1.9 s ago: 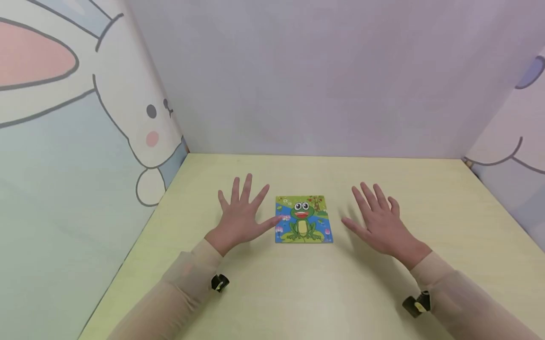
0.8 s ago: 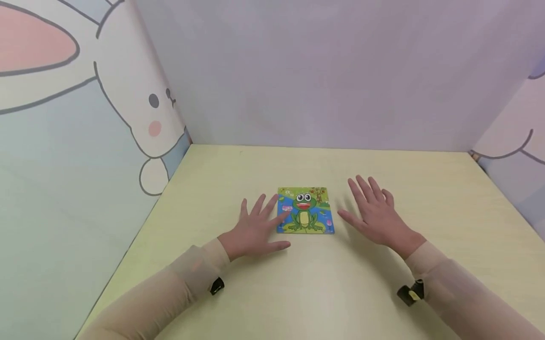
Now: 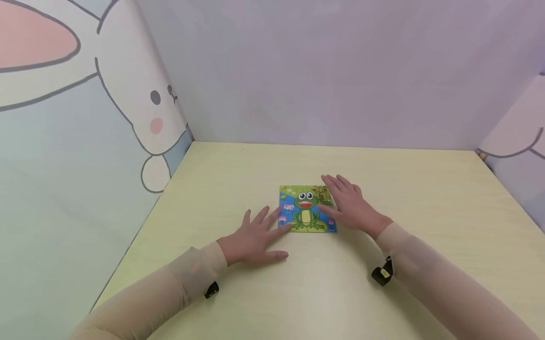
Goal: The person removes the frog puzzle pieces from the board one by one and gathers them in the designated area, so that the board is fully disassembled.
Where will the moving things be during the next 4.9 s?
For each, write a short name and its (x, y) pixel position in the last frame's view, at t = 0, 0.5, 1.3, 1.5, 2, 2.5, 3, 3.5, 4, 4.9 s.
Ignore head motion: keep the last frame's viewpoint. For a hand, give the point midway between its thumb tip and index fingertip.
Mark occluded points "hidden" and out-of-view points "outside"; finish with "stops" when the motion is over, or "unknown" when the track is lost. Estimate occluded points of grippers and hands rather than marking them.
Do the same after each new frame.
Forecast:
green and blue corner puzzle piece: (290, 194) (290, 194) (288, 192) (288, 192) (288, 191) (289, 191) (288, 191) (289, 192) (290, 191) (305, 188)
right hand: (322, 193) (298, 193) (292, 189) (291, 189) (289, 190) (288, 190) (287, 192) (287, 192) (289, 193) (304, 182)

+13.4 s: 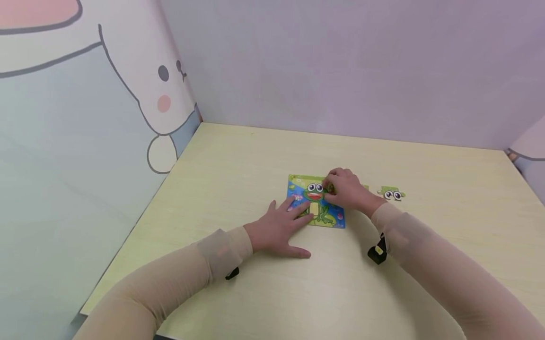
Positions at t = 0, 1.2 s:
right hand: (326, 194) (332, 179)

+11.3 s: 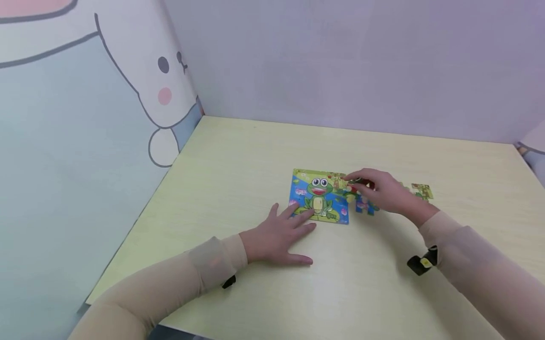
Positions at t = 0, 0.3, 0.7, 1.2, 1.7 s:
frog mouth and belly puzzle piece: hidden (378, 196) (395, 204) (398, 210) (396, 214)

